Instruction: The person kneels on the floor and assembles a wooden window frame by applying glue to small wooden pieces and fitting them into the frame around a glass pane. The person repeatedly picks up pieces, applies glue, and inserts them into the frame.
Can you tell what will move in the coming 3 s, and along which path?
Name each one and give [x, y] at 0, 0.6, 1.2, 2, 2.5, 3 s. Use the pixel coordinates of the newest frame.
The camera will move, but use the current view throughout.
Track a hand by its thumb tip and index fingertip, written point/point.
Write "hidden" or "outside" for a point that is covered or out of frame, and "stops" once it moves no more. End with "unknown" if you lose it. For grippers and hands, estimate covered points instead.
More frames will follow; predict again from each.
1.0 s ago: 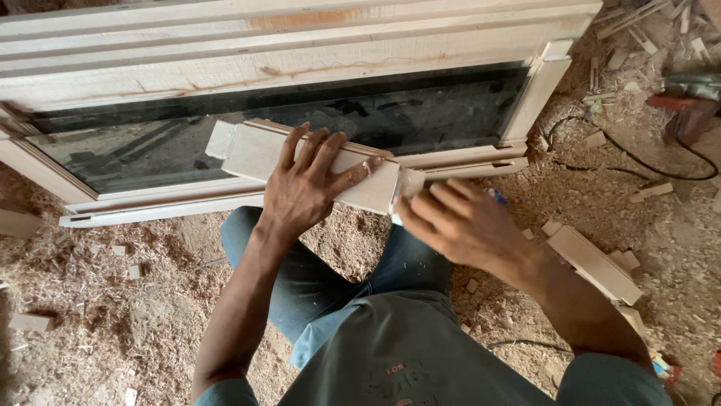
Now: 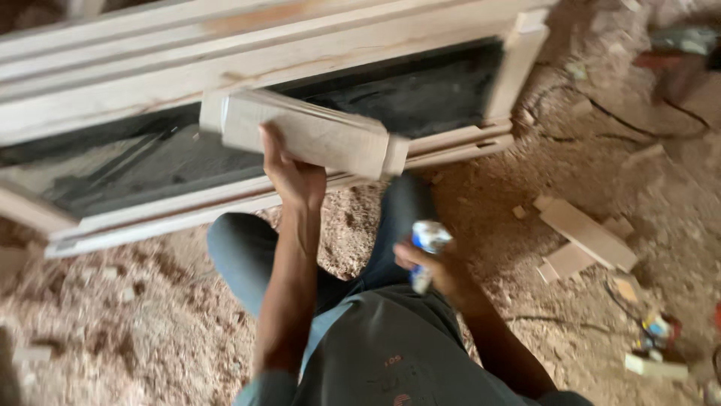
short wooden rail with tenons: [304, 133] [486, 202] [607, 108] [557, 77] [555, 77] [540, 82]
blue and white glue pouch: [426, 253] [509, 229] [594, 129] [552, 92] [551, 92] [556, 102]
left hand: [272, 130]/[289, 115] [468, 230]/[470, 203] [400, 126]/[404, 124] [370, 125]/[364, 88] [369, 122]/[367, 94] [360, 104]/[359, 103]
right hand: [407, 246]/[413, 243] [524, 202]/[511, 195] [581, 109]/[624, 109] [531, 87]/[575, 70] [531, 85]/[574, 68] [545, 86]/[555, 82]

